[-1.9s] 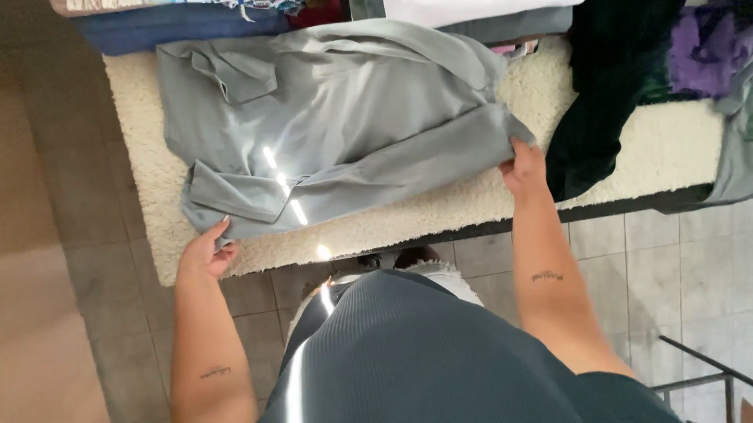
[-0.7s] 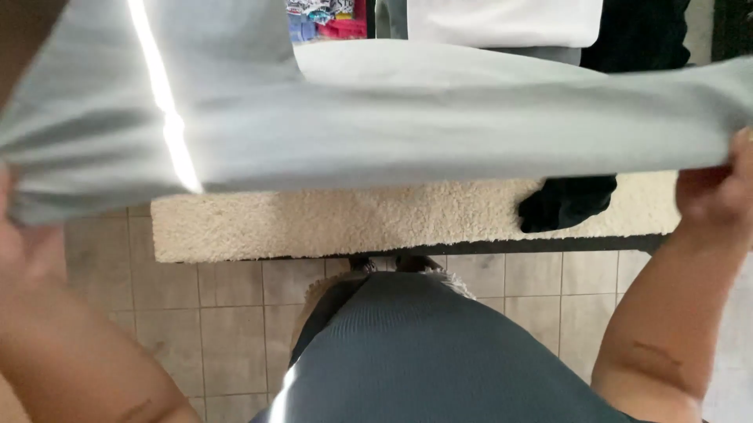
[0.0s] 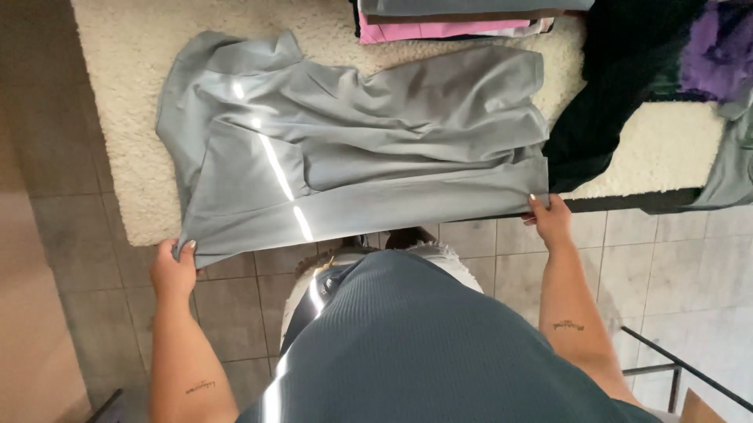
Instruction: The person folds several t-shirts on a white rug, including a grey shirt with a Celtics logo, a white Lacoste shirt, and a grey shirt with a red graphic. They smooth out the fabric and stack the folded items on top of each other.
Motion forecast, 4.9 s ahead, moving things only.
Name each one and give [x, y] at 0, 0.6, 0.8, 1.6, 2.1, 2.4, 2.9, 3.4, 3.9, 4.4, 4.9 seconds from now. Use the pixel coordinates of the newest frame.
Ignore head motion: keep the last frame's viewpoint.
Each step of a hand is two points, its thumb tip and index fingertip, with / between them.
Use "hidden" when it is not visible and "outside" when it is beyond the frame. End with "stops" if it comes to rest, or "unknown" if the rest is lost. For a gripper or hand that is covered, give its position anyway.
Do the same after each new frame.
grey t-shirt with red graphic: [353, 153] [355, 142] [356, 144] [370, 130] [352, 130] [348, 130] [346, 130] [357, 128] [389, 111] [437, 137] [451, 127]
black garment: [618, 82] [630, 100] [629, 93] [632, 106] stops
left hand: [197, 242]/[184, 242] [207, 222]/[187, 211] [221, 196]/[202, 185] [182, 42]/[182, 32] [335, 147]/[332, 131] [361, 189]/[344, 191] [358, 186]/[342, 196] [359, 183]/[346, 188] [511, 74]/[528, 62] [520, 46]/[507, 52] [530, 50]/[521, 57]
right hand: [534, 194]/[538, 200] [632, 175]/[641, 173] [632, 173]/[663, 160] [524, 43]/[534, 42] [547, 124]/[557, 128] [532, 159]/[540, 167] [510, 139]/[530, 138] [550, 136]/[548, 150] [530, 198]/[544, 206] [532, 206]/[543, 217] [530, 210]/[545, 223]

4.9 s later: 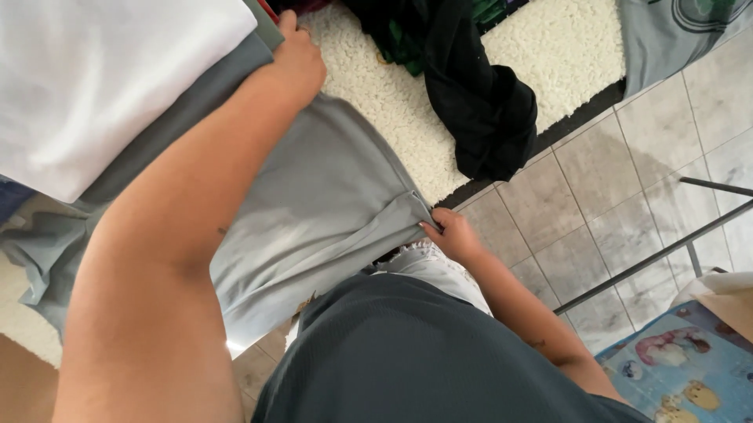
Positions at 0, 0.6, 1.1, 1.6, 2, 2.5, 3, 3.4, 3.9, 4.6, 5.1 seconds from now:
grey t-shirt with red graphic: [277, 211] [264, 230] [285, 219] [307, 204] [231, 216] [241, 222] [257, 214] [266, 200] [243, 225] [224, 234] [201, 265]
left hand: [307, 77]/[311, 81] [231, 158]/[226, 170] [288, 70]/[301, 66] [314, 92]/[332, 61] [295, 269]/[284, 251] [266, 285]/[253, 279] [224, 344]/[211, 326] [182, 375]/[191, 374] [139, 343]/[101, 350] [167, 402]/[154, 405] [148, 404]/[152, 399]
right hand: [422, 223]/[442, 231] [420, 228]/[434, 229] [426, 224]/[444, 232] [426, 215]/[443, 227] [404, 200]/[415, 195] [386, 193]/[403, 185] [336, 248]/[320, 229] [229, 269]/[226, 256] [188, 290]/[188, 282] [171, 376]/[179, 365] [22, 283]/[12, 286]

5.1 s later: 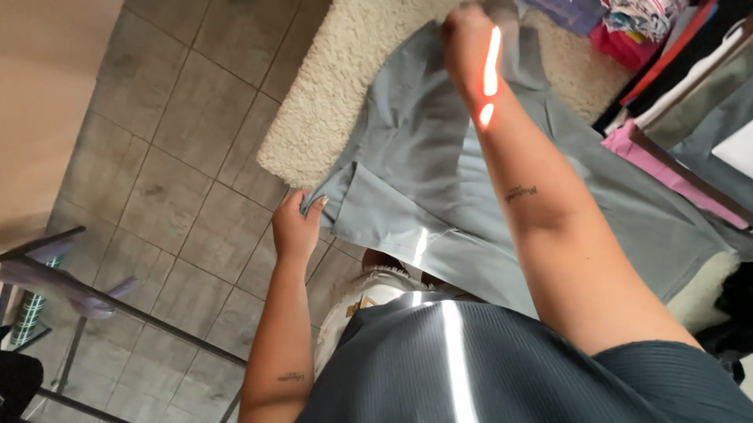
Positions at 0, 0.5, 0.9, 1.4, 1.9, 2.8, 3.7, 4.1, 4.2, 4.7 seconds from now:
grey t-shirt with red graphic: [482, 188] [477, 180] [514, 195] [503, 212] [517, 209] [519, 228] [501, 233] [499, 231] [502, 231] [514, 232]
left hand: [322, 199]/[311, 193] [313, 194]/[299, 186] [424, 84]/[421, 54] [502, 46]/[503, 25] [485, 50]/[496, 43] [384, 198]/[403, 193] [380, 138]/[366, 126] [391, 81]/[374, 75] [392, 84]/[375, 74] [484, 147]/[495, 125]
right hand: [452, 34]/[454, 28] [434, 64]/[440, 33] [644, 234]/[672, 239] [695, 241]/[714, 238] [688, 254]/[692, 238] [697, 301]/[719, 294] [680, 282]/[667, 295] [681, 267]/[677, 277] [679, 265]/[675, 274] [584, 218]/[592, 203]

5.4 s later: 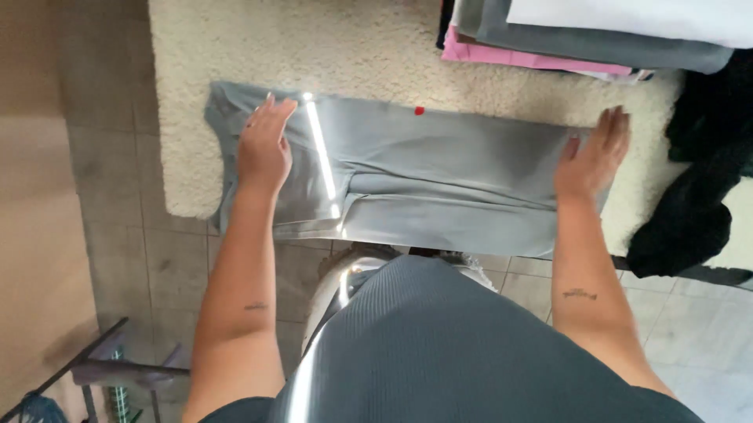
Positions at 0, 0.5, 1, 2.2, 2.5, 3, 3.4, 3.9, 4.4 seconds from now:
grey t-shirt with red graphic: [412, 176] [410, 178] [407, 177] [408, 173] [410, 172] [411, 172] [415, 175] [412, 179] [481, 180]
left hand: [285, 128]/[298, 106] [255, 192]/[270, 179] [246, 169]/[255, 167] [245, 148]/[237, 156] [243, 156]/[233, 157] [239, 207]/[222, 203] [241, 191]/[230, 195] [224, 102]/[210, 102] [436, 75]/[450, 65]
right hand: [569, 135]/[599, 109] [339, 208]/[332, 203] [340, 190]/[336, 189] [341, 135]/[349, 135] [341, 135]/[349, 136] [338, 138]/[347, 132] [264, 228]/[261, 210] [269, 230]/[270, 223] [450, 245]/[451, 235]

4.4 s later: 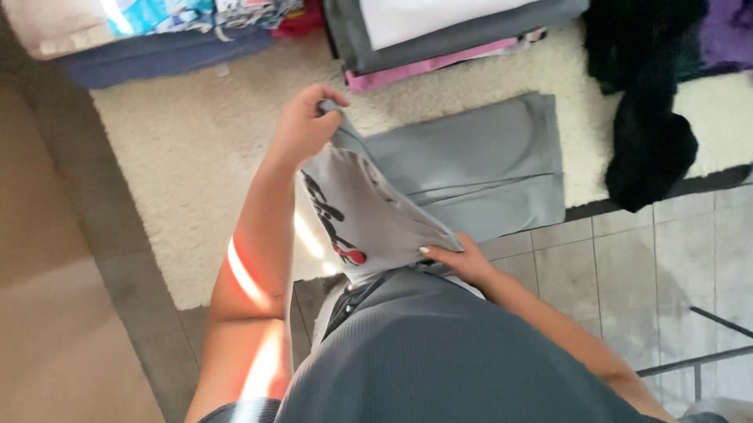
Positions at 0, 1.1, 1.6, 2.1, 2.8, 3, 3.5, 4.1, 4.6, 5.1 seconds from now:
grey t-shirt with red graphic: [424, 188] [492, 182] [484, 181] [534, 217] outside outside outside outside outside outside
left hand: [337, 122]/[346, 109] [470, 157]/[440, 139] [455, 159]/[429, 147] [480, 195]/[478, 178] outside outside outside outside outside/[365, 5] [449, 76]/[445, 62]
right hand: [425, 255]/[426, 245] [551, 215]/[563, 206] [488, 229]/[483, 221] [600, 245]/[613, 201] outside outside outside outside outside [625, 58]/[617, 66]

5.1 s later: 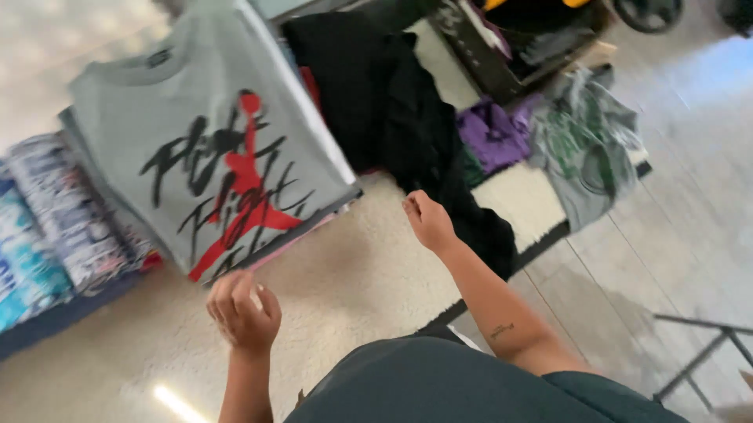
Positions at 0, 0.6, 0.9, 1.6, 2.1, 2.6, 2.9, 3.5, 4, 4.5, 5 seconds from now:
grey t-shirt with green Celtics logo: [585, 141] [585, 141] [585, 141] [585, 138] [588, 129] [579, 216] [477, 287] [279, 379] outside [285, 313] [283, 319]
left hand: [253, 282]/[245, 274] [347, 291]/[343, 274] [361, 287]/[360, 266] [360, 296]/[353, 274] [358, 307]/[352, 284] [391, 302]/[379, 270] [397, 318]/[392, 288] outside outside outside outside
right hand: [405, 204]/[408, 207] [556, 198]/[573, 195] [565, 200]/[569, 198] [584, 199]/[575, 199] [602, 187]/[607, 192] [661, 211]/[673, 199] [588, 249]/[578, 258] [441, 297]/[464, 278] [490, 266]/[477, 257] [406, 287]/[428, 261] [431, 336]/[436, 312]

